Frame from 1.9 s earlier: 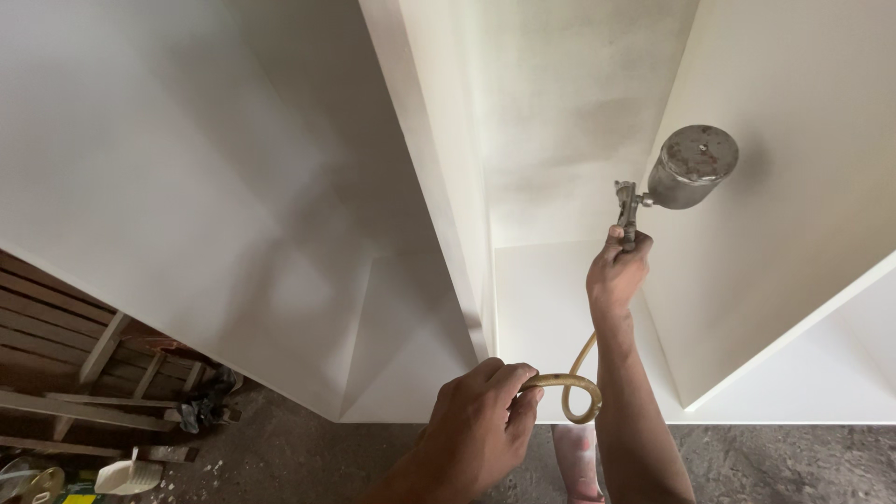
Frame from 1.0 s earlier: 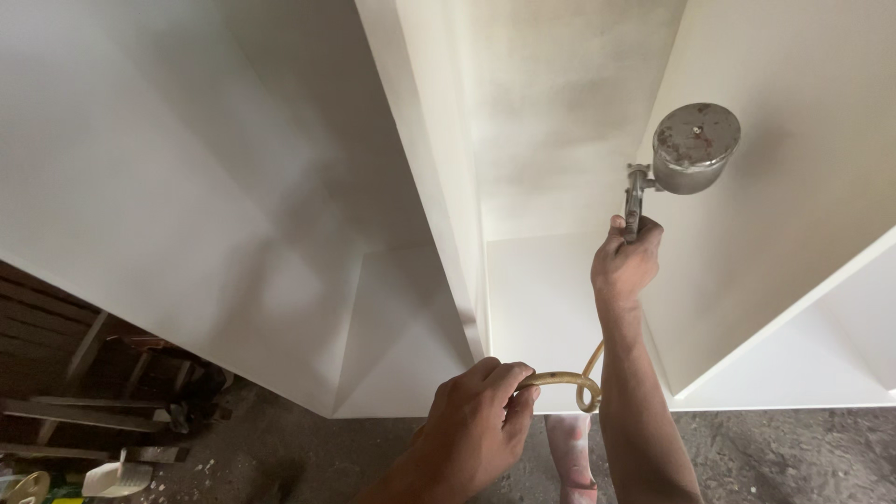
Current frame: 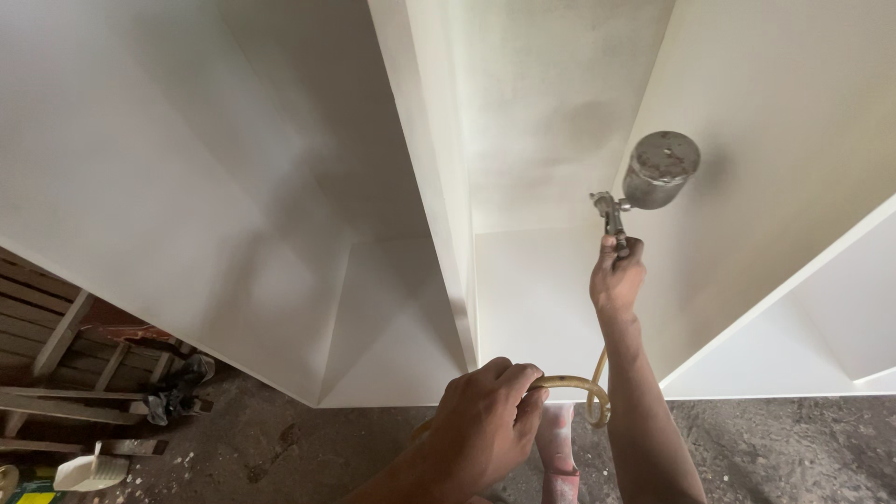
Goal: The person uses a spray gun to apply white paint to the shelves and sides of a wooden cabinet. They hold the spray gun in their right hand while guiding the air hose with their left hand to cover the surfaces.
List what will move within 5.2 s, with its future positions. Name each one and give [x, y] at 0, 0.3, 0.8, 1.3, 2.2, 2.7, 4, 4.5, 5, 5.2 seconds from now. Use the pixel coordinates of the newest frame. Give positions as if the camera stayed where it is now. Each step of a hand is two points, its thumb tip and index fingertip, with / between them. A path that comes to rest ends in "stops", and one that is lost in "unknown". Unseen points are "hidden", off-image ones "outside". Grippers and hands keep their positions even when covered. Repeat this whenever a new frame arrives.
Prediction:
metal spray gun with paint cup: [641, 193] [647, 192] [542, 165] [656, 143] [617, 137] [626, 130] [559, 98] [701, 62] [577, 82] [608, 74]
yellow air hose: [582, 384] [569, 379] [555, 375] [572, 376] [565, 359] [576, 364] [575, 343] [597, 337] [582, 336] [588, 334]
left hand: [543, 393]/[537, 379] [534, 394]/[528, 383] [527, 391]/[524, 380] [531, 391]/[524, 381] [524, 381]/[521, 362] [544, 381]/[533, 364] [545, 361]/[539, 341] [551, 363]/[545, 345] [547, 356]/[542, 337] [551, 355]/[544, 333]
right hand: [606, 233]/[616, 245] [602, 228]/[614, 240] [526, 218]/[534, 223] [606, 189]/[624, 198] [578, 185]/[592, 190] [590, 177]/[596, 188] [544, 160]/[551, 167] [639, 118]/[662, 132] [553, 148]/[560, 154] [574, 136]/[586, 141]

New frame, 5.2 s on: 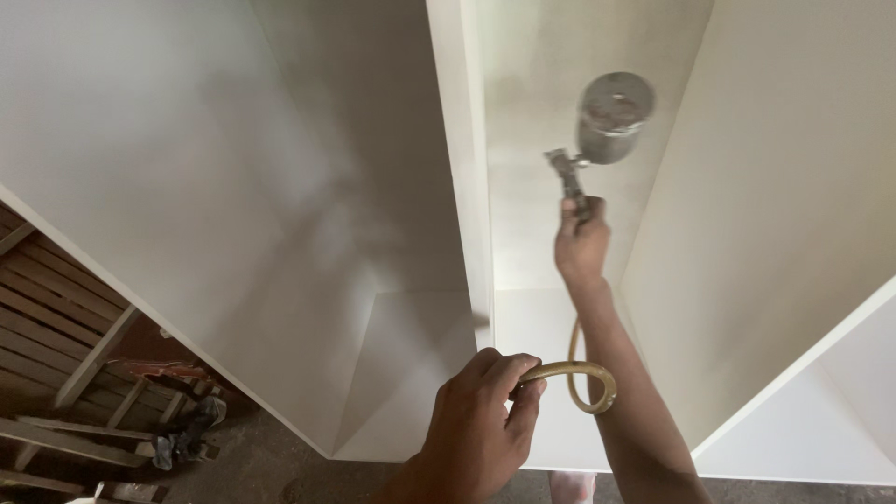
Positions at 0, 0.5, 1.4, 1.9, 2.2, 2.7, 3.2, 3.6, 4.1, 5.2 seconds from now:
metal spray gun with paint cup: [594, 148] [686, 138] [708, 134] [576, 121] [669, 107] [649, 104] [669, 90] [661, 87] [627, 66] [676, 19]
yellow air hose: [573, 367] [589, 365] [599, 360] [587, 355] [599, 353] [593, 350] [596, 349] [589, 345] [588, 336] [590, 326]
left hand: [538, 385]/[532, 364] [543, 384]/[537, 366] [542, 378]/[538, 355] [539, 373]/[533, 354] [541, 370]/[535, 351] [545, 366]/[539, 352] [540, 368]/[536, 351] [541, 364]/[535, 345] [535, 358]/[529, 338] [533, 347]/[529, 327]
right hand: [566, 198]/[577, 204] [636, 176]/[648, 190] [651, 172]/[664, 188] [561, 177]/[565, 187] [626, 159]/[637, 172] [611, 153]/[615, 163] [624, 136]/[637, 149] [616, 135]/[626, 144] [591, 124]/[603, 134] [632, 79]/[632, 99]

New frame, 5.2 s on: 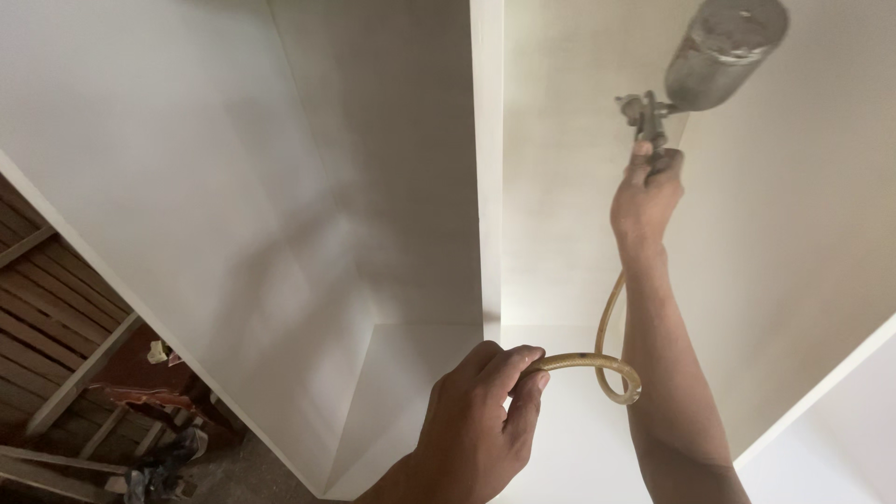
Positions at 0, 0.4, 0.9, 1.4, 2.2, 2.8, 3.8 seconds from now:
metal spray gun with paint cup: [683, 94] [678, 85] [675, 66] [724, 45] [704, 45] [686, 25] [702, 8]
yellow air hose: [596, 360] [598, 351] [603, 351] [607, 347] [591, 341] [587, 335] [576, 332]
left hand: [540, 376]/[537, 356] [544, 369]/[541, 347] [544, 368]/[540, 346] [548, 366]/[542, 345] [549, 360]/[545, 335] stops
right hand: [643, 141]/[642, 159] [640, 132]/[633, 151] [638, 114]/[636, 137] [683, 93]/[669, 117] [661, 89]/[648, 113] [647, 74]/[638, 101] [666, 51]/[641, 76]

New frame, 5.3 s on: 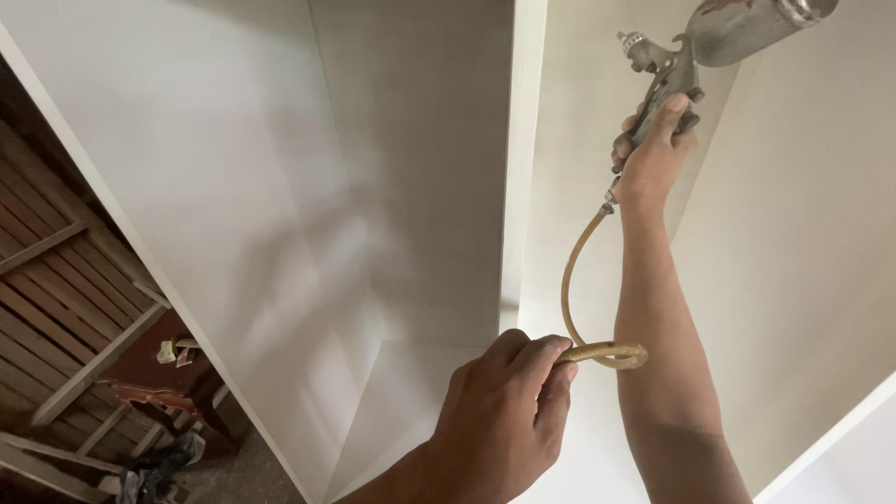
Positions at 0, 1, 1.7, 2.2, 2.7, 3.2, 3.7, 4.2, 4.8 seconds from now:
metal spray gun with paint cup: [699, 53] [802, 75] [723, 217] [682, 217] [762, 174] [685, 182] [736, 221] [579, 329] outside
yellow air hose: [594, 350] [624, 356] [643, 409] [643, 412] [648, 403] [643, 403] [617, 419] outside outside
left hand: [568, 369]/[564, 347] [581, 377]/[575, 356] [599, 417]/[593, 401] [604, 421]/[594, 407] [606, 418]/[598, 400] [609, 418]/[601, 399] [577, 433]/[571, 408] [369, 482]/[371, 471] outside
right hand: [688, 94]/[647, 117] [739, 111]/[731, 135] [683, 256]/[697, 272] [653, 259]/[661, 273] [714, 213]/[719, 228] [655, 225]/[656, 238] [682, 251]/[690, 269] [546, 380]/[547, 382] outside

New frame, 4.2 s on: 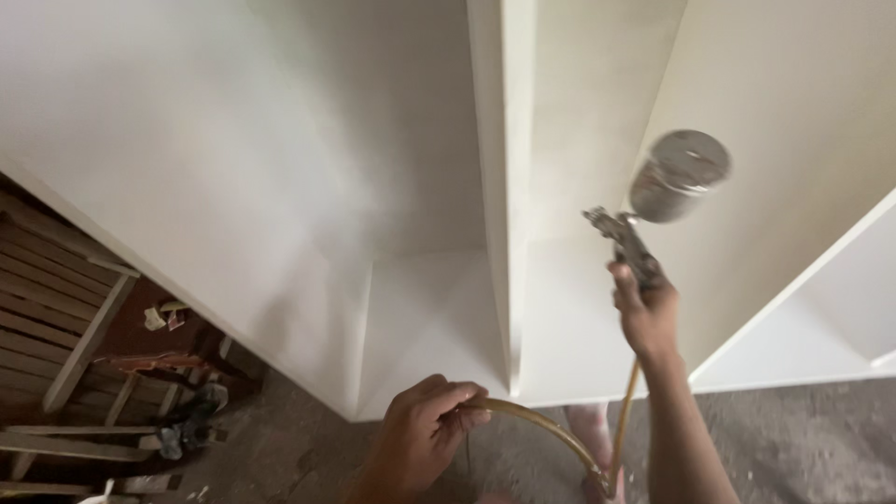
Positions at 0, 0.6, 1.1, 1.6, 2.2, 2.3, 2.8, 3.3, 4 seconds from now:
metal spray gun with paint cup: [647, 207] outside outside outside [874, 400] [865, 374] [815, 167] [779, 243] [887, 283]
yellow air hose: [557, 430] outside outside outside outside outside [831, 434] [868, 426] outside
left hand: [490, 409]/[485, 396] [443, 495]/[467, 479] outside outside/[447, 496] outside/[529, 494] outside/[541, 483] [718, 474]/[698, 451] [753, 446]/[726, 427] [738, 259]/[692, 244]
right hand: [618, 266]/[615, 266] outside outside outside [833, 455]/[809, 460] [838, 422]/[811, 430] [813, 187]/[802, 216] [802, 256]/[804, 289] outside/[885, 346]

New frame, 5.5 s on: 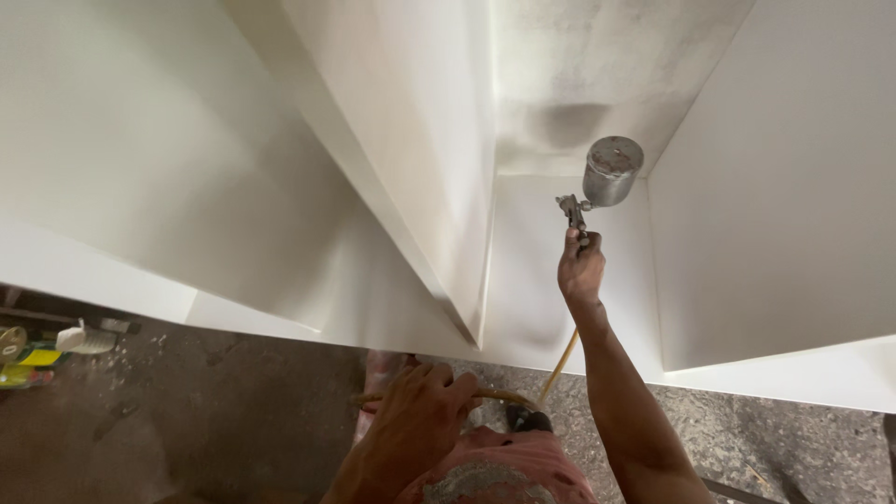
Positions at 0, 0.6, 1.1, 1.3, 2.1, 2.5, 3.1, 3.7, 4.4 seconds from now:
metal spray gun with paint cup: [596, 195] [655, 192] [580, 189] [544, 189] [655, 193] [594, 190] [563, 182] [647, 181] [542, 175]
yellow air hose: [512, 398] [546, 382] [536, 378] [533, 377] [559, 387] [541, 383] [536, 380] [552, 380] [537, 372]
left hand: [475, 404]/[466, 401] [512, 395]/[503, 393] [509, 393]/[502, 384] [507, 391]/[503, 377] [527, 398]/[520, 394] [519, 397]/[512, 391] [516, 391]/[509, 384] [529, 393]/[517, 390] [521, 384]/[513, 378]
right hand: [570, 228]/[578, 240] [611, 222]/[627, 236] [556, 225]/[564, 236] [529, 228]/[538, 237] [615, 226]/[634, 238] [567, 226]/[579, 235] [544, 219]/[553, 228] [604, 215]/[623, 227] [530, 216]/[539, 223]

